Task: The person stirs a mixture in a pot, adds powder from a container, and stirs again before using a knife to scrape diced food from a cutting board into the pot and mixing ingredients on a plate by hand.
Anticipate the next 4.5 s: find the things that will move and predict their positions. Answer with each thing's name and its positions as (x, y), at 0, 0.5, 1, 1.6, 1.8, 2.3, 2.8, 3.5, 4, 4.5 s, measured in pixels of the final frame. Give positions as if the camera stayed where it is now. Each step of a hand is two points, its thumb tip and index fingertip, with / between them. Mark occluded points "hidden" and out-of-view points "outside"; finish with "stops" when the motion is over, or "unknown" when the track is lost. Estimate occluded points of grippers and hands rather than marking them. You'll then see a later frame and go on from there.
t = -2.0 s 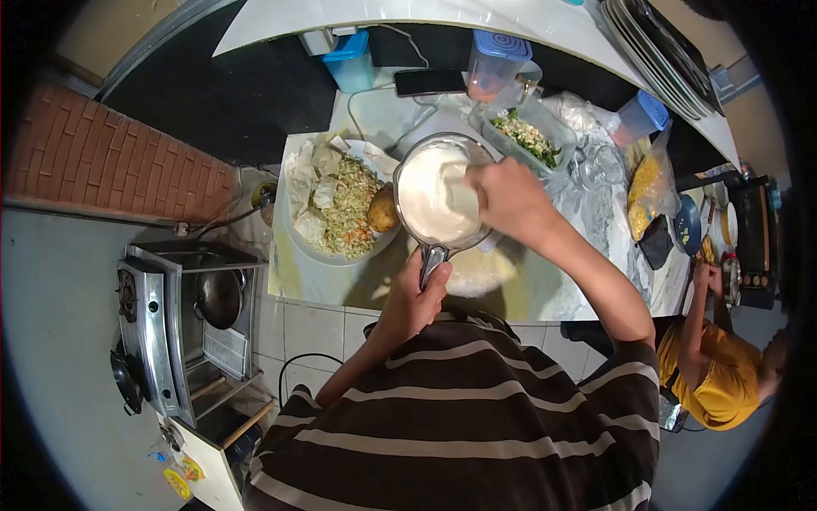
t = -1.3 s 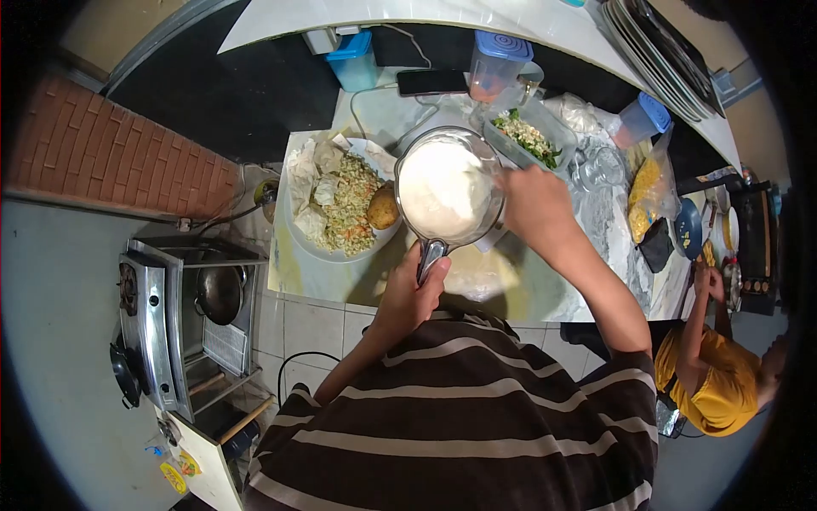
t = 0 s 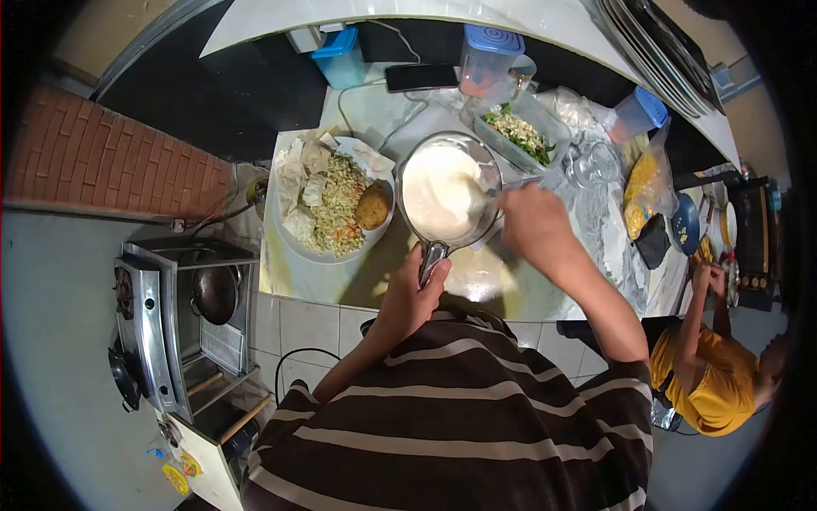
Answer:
steel saucepan with handle: (448, 192) (452, 190) (449, 191) (458, 199) (457, 195) (465, 202) (465, 202) (472, 208) (472, 205) (465, 199)
metal spoon: (495, 190) (481, 168) (477, 206) (473, 213) (493, 187) (510, 206) (511, 193) (498, 234) (507, 214) (497, 191)
left hand: (448, 264)/(440, 266) (453, 261)/(445, 267) (448, 263)/(440, 267) (458, 269)/(449, 271) (454, 266)/(446, 270) (457, 274)/(452, 277) (460, 275)/(455, 275) (463, 279)/(456, 282) (462, 277)/(456, 278) (458, 272)/(448, 277)
right hand: (508, 214)/(503, 207) (499, 194)/(490, 183) (501, 219)/(485, 212) (487, 208)/(496, 218) (524, 200)/(517, 199) (531, 222)/(528, 211) (525, 213)/(526, 205) (520, 235)/(516, 229) (521, 222)/(518, 216) (512, 219)/(509, 207)

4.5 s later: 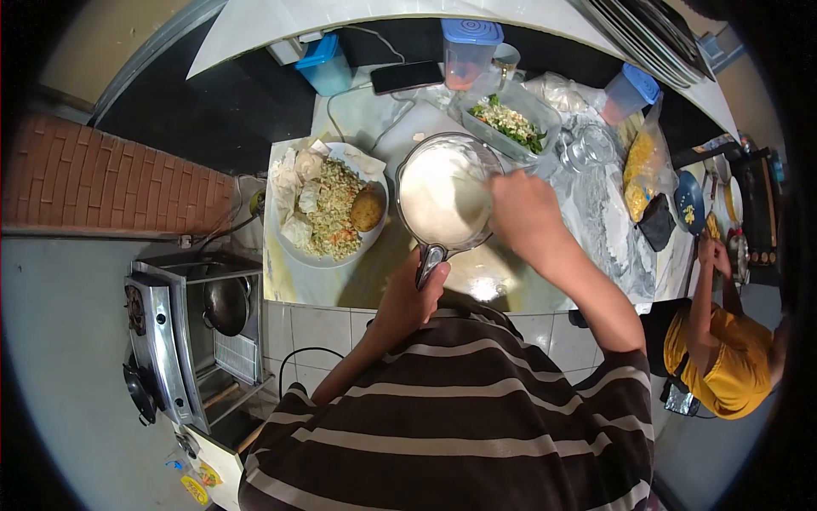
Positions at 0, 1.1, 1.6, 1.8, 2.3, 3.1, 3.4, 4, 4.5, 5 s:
steel saucepan with handle: (451, 193) (453, 195) (457, 194) (460, 198) (461, 201) (453, 190) (453, 196) (457, 201) (460, 201) (468, 199)
metal spoon: (483, 181) (489, 180) (491, 195) (508, 175) (520, 195) (491, 205) (521, 176) (521, 177) (474, 226) (487, 200)
left hand: (449, 267)/(440, 273) (455, 266)/(445, 272) (457, 267)/(448, 273) (458, 270)/(449, 274) (457, 270)/(452, 273) (452, 265)/(443, 270) (449, 267)/(442, 273) (452, 269)/(445, 276) (451, 274)/(444, 278) (463, 273)/(456, 277)
right hand: (500, 209)/(497, 197) (504, 201)/(499, 189) (526, 180)/(512, 190) (563, 168)/(544, 174) (560, 237)/(542, 220) (534, 197)/(513, 204) (577, 170)/(552, 176) (561, 199)/(550, 194) (513, 227)/(488, 221) (494, 212)/(490, 210)

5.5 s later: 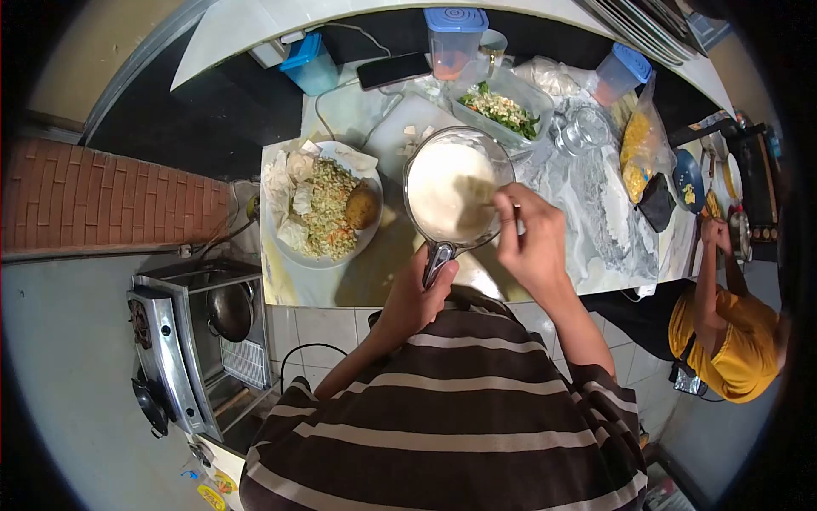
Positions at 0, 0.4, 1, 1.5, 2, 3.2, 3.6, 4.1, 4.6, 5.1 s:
steel saucepan with handle: (458, 188) (444, 185) (439, 189) (425, 192) (423, 191) (463, 180) (476, 182) (468, 179) (460, 178) (468, 185)
metal spoon: (490, 204) (466, 188) (448, 175) (419, 202) (441, 171) (495, 185) (512, 167) (495, 191) (494, 207) (494, 207)
left hand: (456, 263)/(449, 268) (445, 260)/(436, 268) (439, 263)/(432, 268) (429, 267)/(424, 270) (429, 266)/(423, 269) (466, 256)/(457, 260) (477, 258)/(468, 260) (468, 252)/(462, 256) (461, 253)/(455, 255) (464, 259)/(458, 261)
right hand: (501, 200)/(498, 197) (478, 182)/(475, 181) (468, 173)/(465, 174) (457, 181)/(454, 182) (471, 164)/(467, 165) (506, 177)/(502, 182) (515, 160)/(510, 163) (503, 182)/(497, 183) (532, 199)/(531, 167) (493, 209)/(462, 179)

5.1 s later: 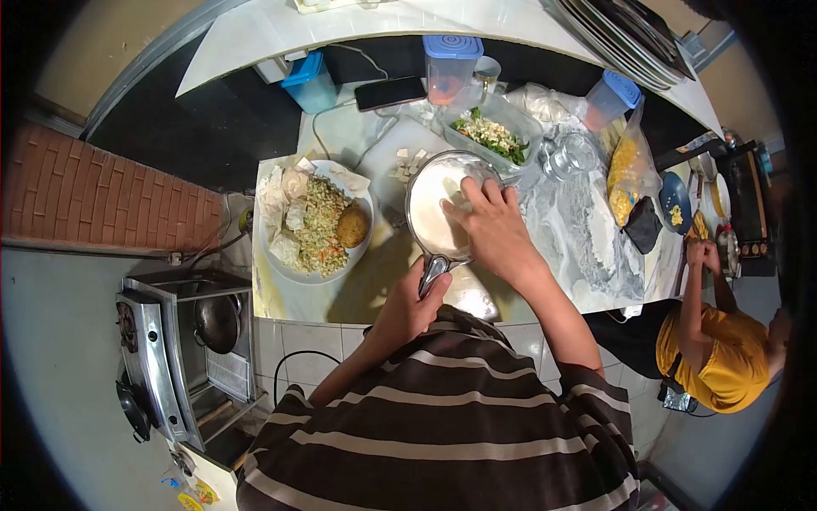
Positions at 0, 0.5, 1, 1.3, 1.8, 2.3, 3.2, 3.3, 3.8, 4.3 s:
steel saucepan with handle: (456, 208) (449, 206) (446, 207) (446, 207) (445, 208) (444, 199) (434, 186) (437, 188) (450, 200) (454, 200)
metal spoon: (478, 228) (478, 228) (478, 228) (478, 228) (478, 228) (478, 228) (478, 228) (478, 228) (479, 190) (479, 188)
left hand: (450, 279)/(444, 281) (446, 277)/(441, 279) (444, 278)/(440, 281) (442, 275)/(437, 278) (441, 277)/(433, 283) (441, 272)/(433, 277) (433, 268)/(428, 269) (437, 268)/(430, 273) (448, 277)/(442, 280) (451, 278)/(443, 280)
right hand: (480, 232)/(450, 202) (481, 222)/(474, 198) (495, 232)/(485, 202) (494, 247)/(513, 200) unknown

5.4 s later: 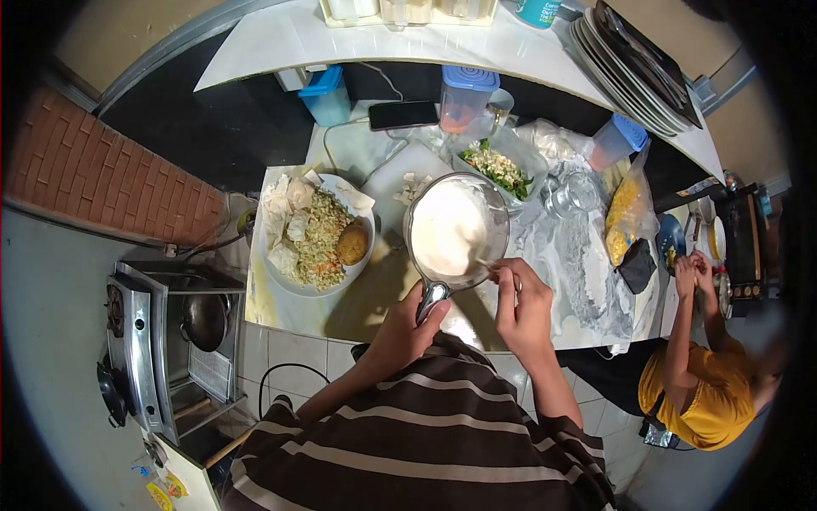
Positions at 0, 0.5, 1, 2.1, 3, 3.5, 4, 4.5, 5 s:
steel saucepan with handle: (456, 231) (466, 240) (456, 229) (485, 241) (475, 229) (457, 236) (455, 248) (460, 252) (470, 244)
metal spoon: (489, 266) (473, 255) (479, 262) (507, 245) (486, 256) (472, 228) (458, 271) (484, 224) (461, 264)
right hand: (499, 277)/(497, 267) (494, 274)/(483, 262) (506, 270)/(495, 265) (504, 258)/(501, 256) (488, 263)/(486, 256) (476, 253)/(472, 247) (484, 261)/(481, 256) (496, 241)/(492, 236) (484, 259)/(479, 255)

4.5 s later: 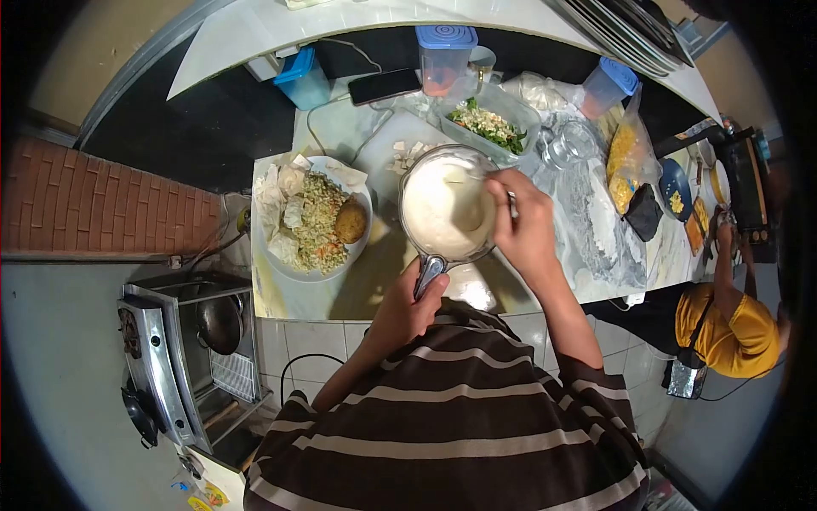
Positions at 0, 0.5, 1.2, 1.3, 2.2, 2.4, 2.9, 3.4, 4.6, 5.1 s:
steel saucepan with handle: (451, 204) (458, 206) (463, 196) (461, 198) (515, 212) (532, 212) (555, 211) stops
metal spoon: (480, 180) (461, 226) (489, 176) (476, 213) (539, 216) (569, 222) stops
left hand: (449, 280)/(444, 282) (452, 278)/(446, 277) (458, 271)/(453, 269) (456, 271)/(450, 271) (499, 271)/(490, 268) (514, 267)/(505, 264) (534, 262)/(524, 262) (481, 260)/(461, 256) (308, 126)/(311, 130) outside/(363, 23)
right hand: (495, 196)/(491, 192) (485, 217)/(480, 213) (497, 189)/(494, 182) (494, 207)/(489, 201) (559, 215)/(557, 209) (592, 235)/(598, 216) (590, 293)/(592, 287) (533, 163)/(527, 146) outside (370, 20)/(376, 11)

